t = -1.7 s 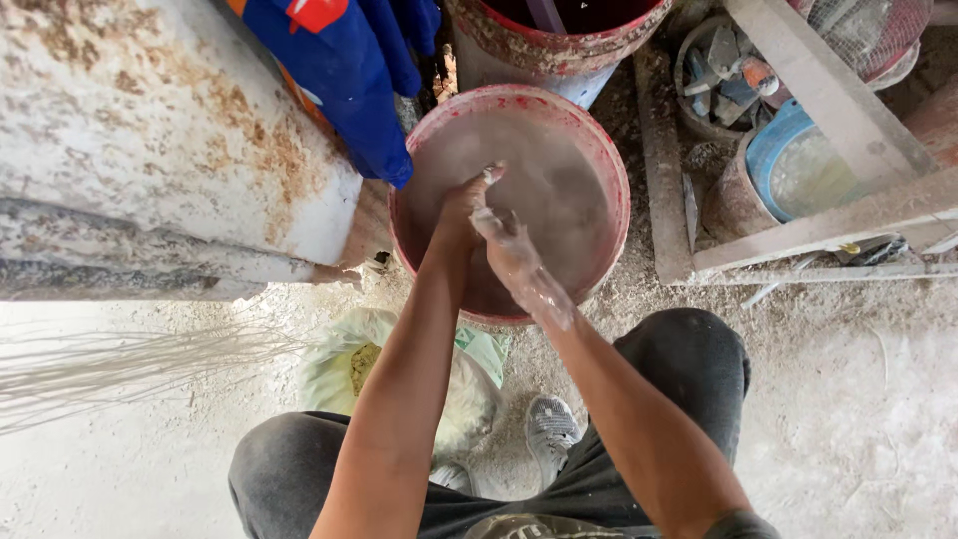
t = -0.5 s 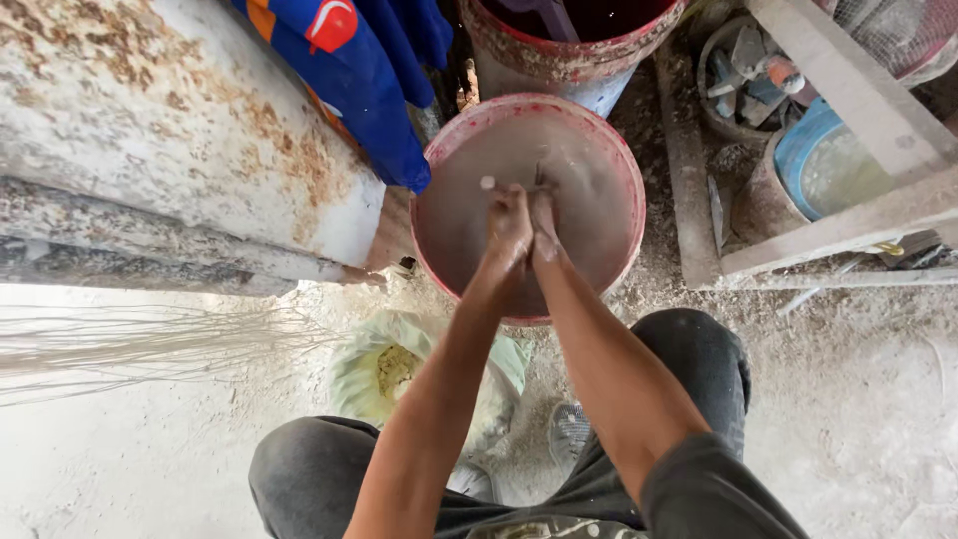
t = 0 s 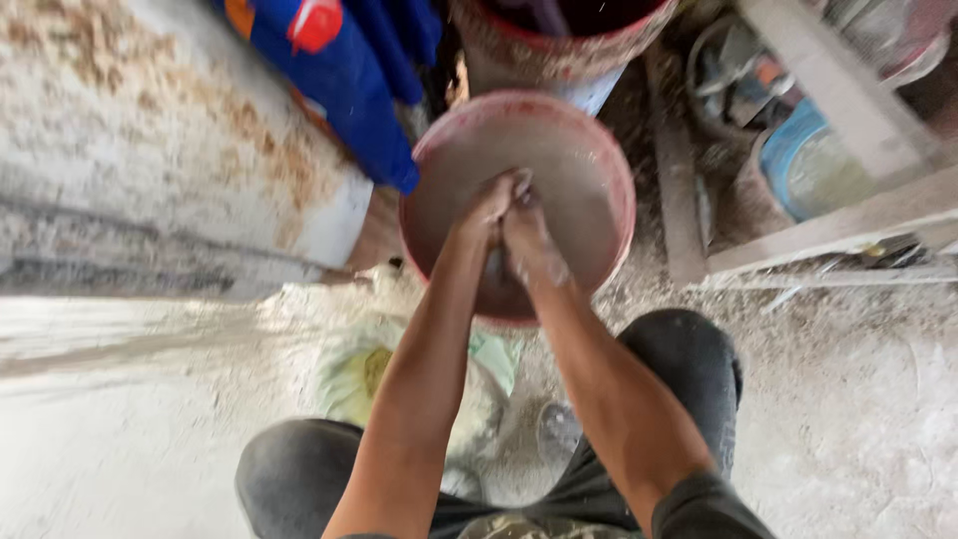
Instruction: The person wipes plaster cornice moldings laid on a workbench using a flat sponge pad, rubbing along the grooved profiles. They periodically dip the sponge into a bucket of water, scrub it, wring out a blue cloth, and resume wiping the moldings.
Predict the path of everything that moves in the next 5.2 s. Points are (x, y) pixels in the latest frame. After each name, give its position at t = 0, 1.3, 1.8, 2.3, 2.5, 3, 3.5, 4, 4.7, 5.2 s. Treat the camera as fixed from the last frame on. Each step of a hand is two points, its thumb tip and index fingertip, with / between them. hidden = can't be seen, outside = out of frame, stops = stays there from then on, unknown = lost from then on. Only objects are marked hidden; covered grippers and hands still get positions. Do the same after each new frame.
dark notched profile scraper: (495, 266) hidden hidden hidden (456, 226) (463, 228) (468, 229) (452, 246) (496, 220) (497, 239)
left hand: (511, 164)/(527, 178) (492, 191)/(510, 202) (500, 151)/(502, 162) (491, 220)/(490, 207) (514, 224)/(525, 183) (514, 246)/(526, 210) (505, 248)/(516, 218) (505, 229)/(508, 202) (501, 178)/(494, 180) (489, 164)/(488, 175)
right hand: (510, 167)/(494, 177) (458, 216)/(509, 194) (505, 165)/(483, 174) (464, 220)/(496, 225) (447, 186)/(534, 141) (457, 223)/(488, 147) (457, 193)/(490, 175) (509, 122)/(500, 158) (490, 147)/(481, 166) (490, 157)/(474, 160)

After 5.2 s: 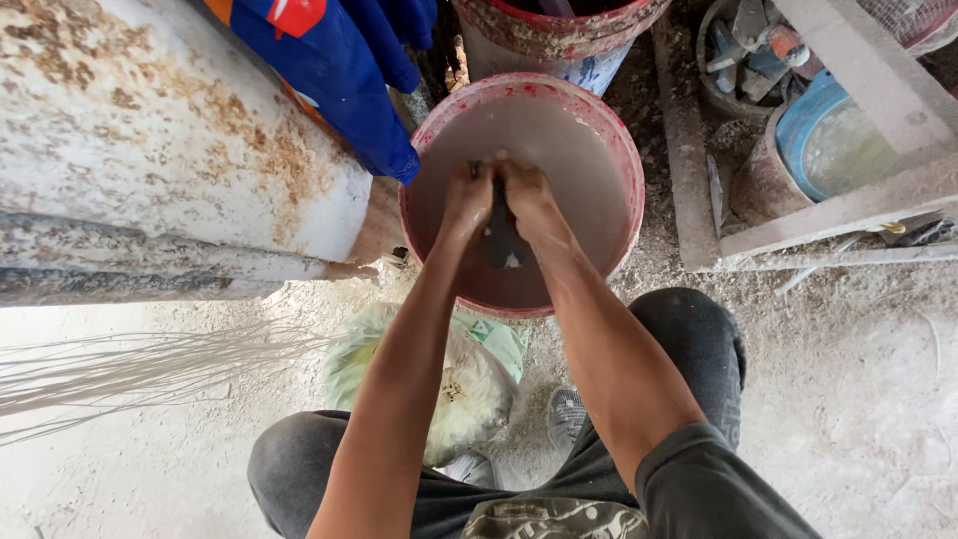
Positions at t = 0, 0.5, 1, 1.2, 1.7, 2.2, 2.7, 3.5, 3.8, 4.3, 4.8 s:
dark notched profile scraper: (501, 225) (512, 230) (505, 177) (505, 184) (503, 175) (530, 184) (490, 196) (496, 206) (518, 219) (515, 225) (502, 234)
left hand: (492, 147)/(490, 158) (504, 151)/(505, 167) (466, 141)/(473, 150) (472, 146)/(477, 162) (462, 134)/(460, 147) (530, 172)/(526, 179) (487, 114)/(483, 143) (480, 121)/(484, 138) (505, 140)/(509, 148) (493, 141)/(496, 155) (503, 124)/(505, 140)
right hand: (492, 140)/(475, 143) (496, 150)/(497, 166) (537, 141)/(531, 158) (549, 136)/(544, 159) (528, 140)/(536, 143) (551, 102)/(531, 119) (480, 160)/(463, 147) (493, 165)/(475, 167) (513, 148)/(501, 148) (506, 135)/(504, 155) (482, 160)/(485, 154)

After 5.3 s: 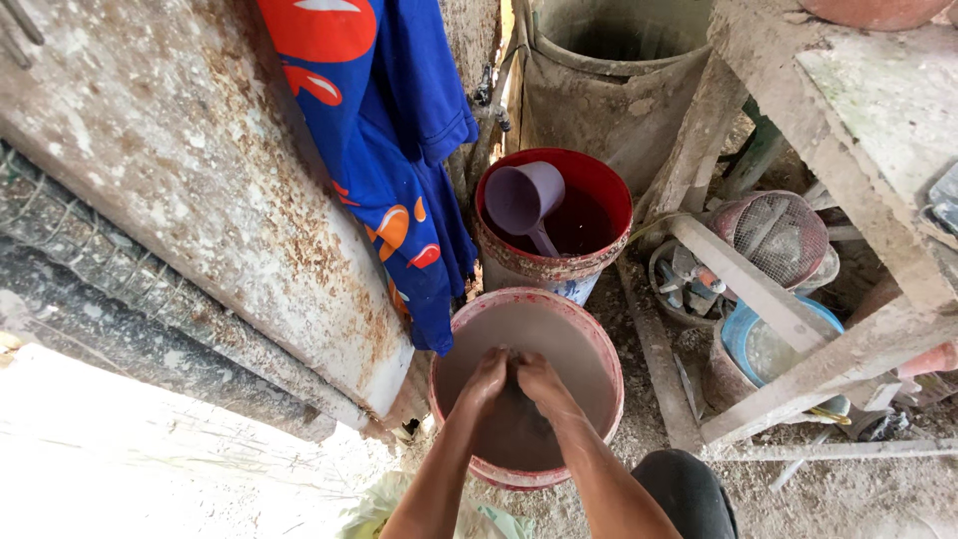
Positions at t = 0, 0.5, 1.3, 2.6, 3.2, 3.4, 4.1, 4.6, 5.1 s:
dark notched profile scraper: (512, 392) (513, 410) (529, 398) (513, 386) (509, 375) (512, 372) (519, 413) (530, 373) (504, 371)
left hand: (512, 330)/(526, 343) (502, 321)/(501, 342) (527, 349)/(520, 353) (518, 344)/(512, 349) (513, 332)/(503, 343) (507, 327)/(502, 334) (513, 324)/(507, 336) (539, 365)/(529, 375) (476, 322)/(476, 340)
right hand: (505, 354)/(499, 353) (498, 344)/(487, 346) (518, 330)/(505, 337) (513, 352)/(532, 339) (511, 343)/(503, 347) (507, 339)/(500, 349) (519, 337)/(505, 343) (542, 337)/(537, 340) (517, 356)/(512, 359)

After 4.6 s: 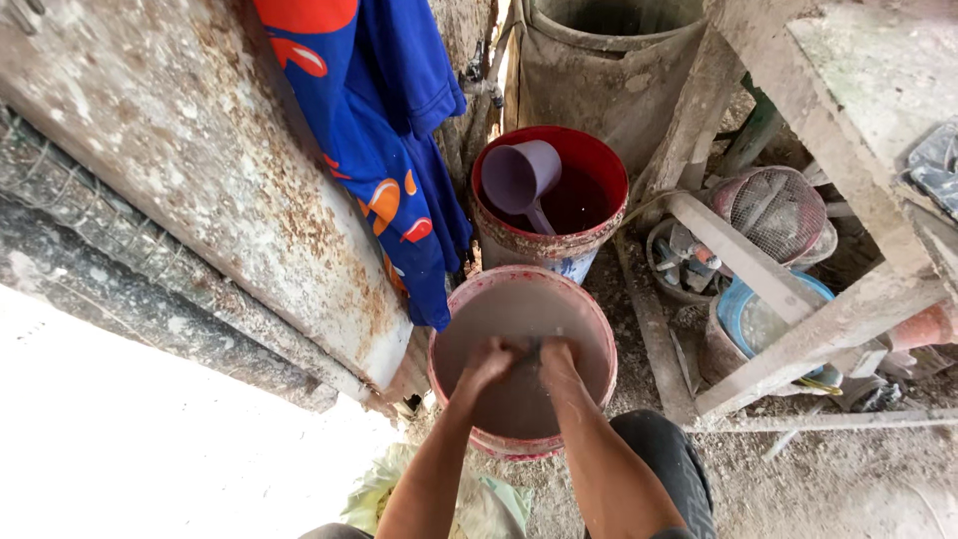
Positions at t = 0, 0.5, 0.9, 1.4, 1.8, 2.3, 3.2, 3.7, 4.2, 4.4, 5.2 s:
dark notched profile scraper: (527, 349) (502, 348) (517, 342) (501, 329) (595, 291) (894, 141) (927, 63) stops
blue shirt with orange print: (377, 138) (377, 138) (377, 138) (377, 138) (377, 138) (377, 138) (387, 38) outside outside outside outside
left hand: (536, 341)/(526, 351) (473, 299)/(474, 317) (502, 350)/(500, 342) (474, 314)/(490, 325) (493, 344)/(493, 341) (445, 230)/(437, 297) (395, 257)/(405, 252) (634, 159)/(612, 171) outside/(502, 32) (626, 8)/(605, 59) outside
right hand: (539, 314)/(534, 316) (514, 332)/(510, 335) (532, 309)/(544, 314) (523, 333)/(528, 335) (665, 323)/(645, 350) outside/(930, 167) (538, 304)/(512, 250) outside outside outside outside

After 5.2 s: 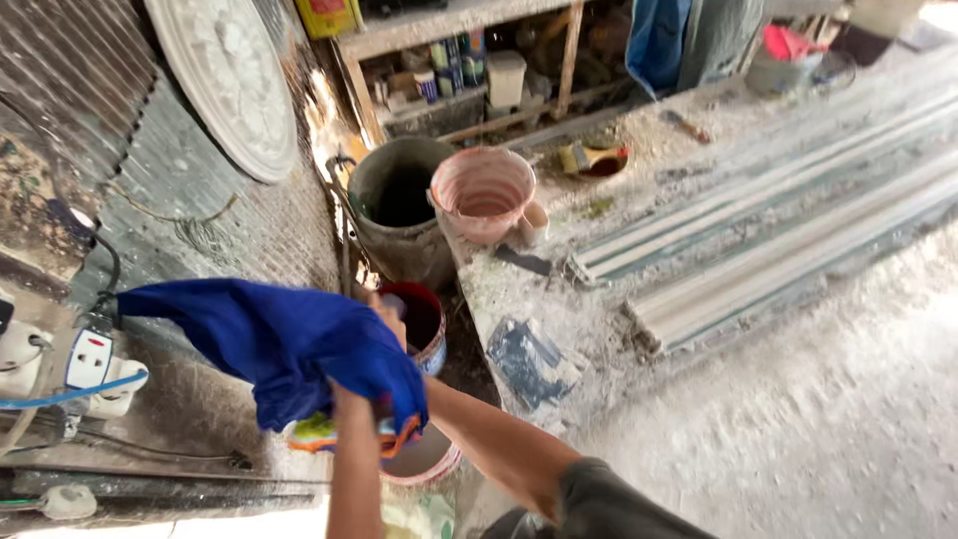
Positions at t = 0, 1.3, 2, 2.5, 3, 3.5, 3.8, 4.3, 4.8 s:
blue shirt with orange print: (299, 344) (305, 378) (327, 365) (301, 359) (324, 399) (310, 361) (290, 335) (288, 361) (309, 329)
left hand: (359, 311)/(362, 304) (346, 319)/(348, 312) (331, 327)/(333, 321) (335, 332)/(334, 328) (283, 401)/(283, 395) (345, 352)/(344, 355) (335, 335)/(332, 343) (306, 367)/(299, 372) (341, 367)/(367, 364)
right hand: (337, 307)/(354, 294) (313, 348)/(317, 321) (341, 327)/(346, 322) (333, 353)/(342, 356) (354, 380)/(335, 416) (330, 401)/(356, 391) (322, 357)/(350, 302) (322, 356)/(319, 340) (353, 324)/(350, 333)

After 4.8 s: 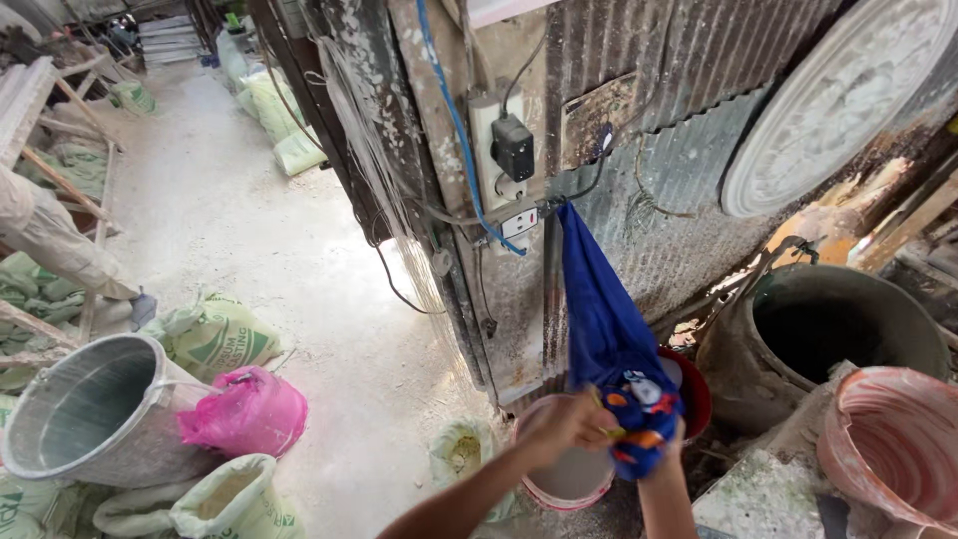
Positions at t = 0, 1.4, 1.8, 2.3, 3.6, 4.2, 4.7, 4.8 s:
blue shirt with orange print: (617, 352) (598, 368) (613, 387) (627, 455) (568, 341) stops
left hand: (595, 401)/(609, 421) (596, 420)/(614, 442) (578, 444)/(583, 422) (657, 509)/(663, 494) outside outside outside outside
right hand: (642, 390)/(632, 386) (608, 408)/(624, 418) (597, 496)/(629, 505) (714, 309)/(741, 314) outside outside outside outside

